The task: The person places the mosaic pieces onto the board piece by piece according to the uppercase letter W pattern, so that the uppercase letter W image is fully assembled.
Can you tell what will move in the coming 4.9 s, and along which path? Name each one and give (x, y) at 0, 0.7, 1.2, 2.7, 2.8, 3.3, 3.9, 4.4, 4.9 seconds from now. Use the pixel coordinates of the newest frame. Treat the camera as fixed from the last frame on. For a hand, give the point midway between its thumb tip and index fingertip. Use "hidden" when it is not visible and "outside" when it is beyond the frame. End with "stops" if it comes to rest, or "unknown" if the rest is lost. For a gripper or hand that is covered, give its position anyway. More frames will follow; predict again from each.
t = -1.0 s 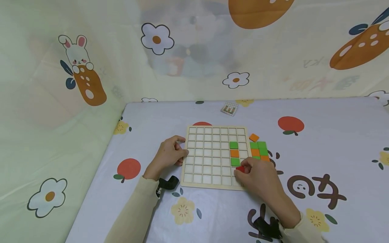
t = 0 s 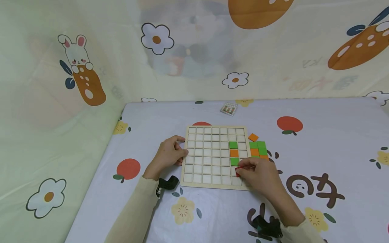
green square mosaic tile: hidden hidden hidden (261, 175) (261, 175) (259, 173) (259, 172) (257, 168) (238, 167)
right hand: (243, 167) (240, 167) (240, 166) (262, 175) (262, 175) (263, 170) (263, 171) (261, 169) (243, 166)

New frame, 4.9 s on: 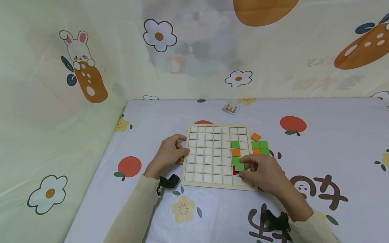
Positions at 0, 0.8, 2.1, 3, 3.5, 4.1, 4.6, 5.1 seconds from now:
green square mosaic tile: (239, 167) (229, 169) stops
right hand: (245, 166) (235, 169) (233, 169) (237, 165) (255, 159) (262, 138) (258, 138) (258, 133)

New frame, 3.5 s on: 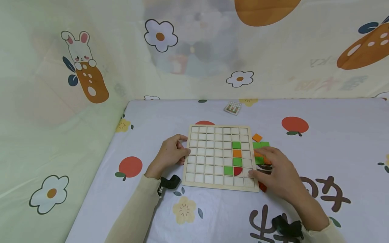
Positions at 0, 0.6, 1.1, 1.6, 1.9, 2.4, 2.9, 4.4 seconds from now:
orange square mosaic tile: (257, 138) (257, 138) (256, 137) (255, 135) (256, 133) (257, 132) (241, 141) (220, 151)
right hand: (256, 160) (264, 138) (259, 138) (259, 133) (258, 132) (260, 134) (246, 142) (227, 151)

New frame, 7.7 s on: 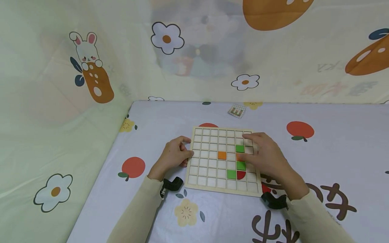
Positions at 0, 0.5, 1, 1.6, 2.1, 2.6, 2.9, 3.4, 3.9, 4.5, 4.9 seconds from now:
green square mosaic tile: (270, 151) (270, 151) (270, 151) (270, 153) (268, 152) (263, 152) (262, 150) (248, 155) (234, 159) (225, 162) (223, 163)
right hand: (246, 144) (272, 147) (274, 151) (275, 151) (271, 147) (269, 152) (267, 151) (254, 156) (240, 160) (232, 163) (230, 163)

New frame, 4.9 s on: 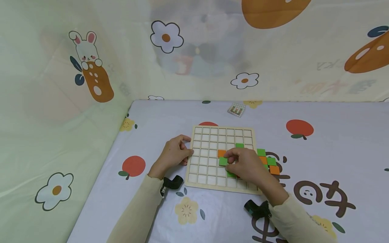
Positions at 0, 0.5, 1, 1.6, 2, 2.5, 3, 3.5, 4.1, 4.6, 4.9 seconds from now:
right hand: (230, 161) (229, 162) (229, 162) (229, 162) (228, 163) (235, 159) (254, 153) (268, 153) (274, 165) (277, 170) (278, 172)

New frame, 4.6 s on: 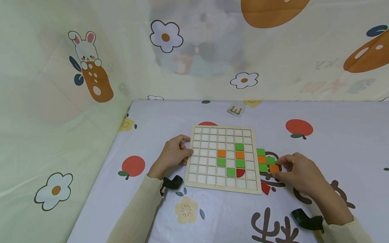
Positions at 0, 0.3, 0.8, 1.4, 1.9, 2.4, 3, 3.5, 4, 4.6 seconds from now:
orange square mosaic tile: (274, 169) (273, 170) (269, 169) (260, 166) (251, 164) (232, 166) (224, 169) stops
right hand: (277, 169) (278, 172) (272, 166) (264, 165) (255, 165) (236, 167) (229, 168) stops

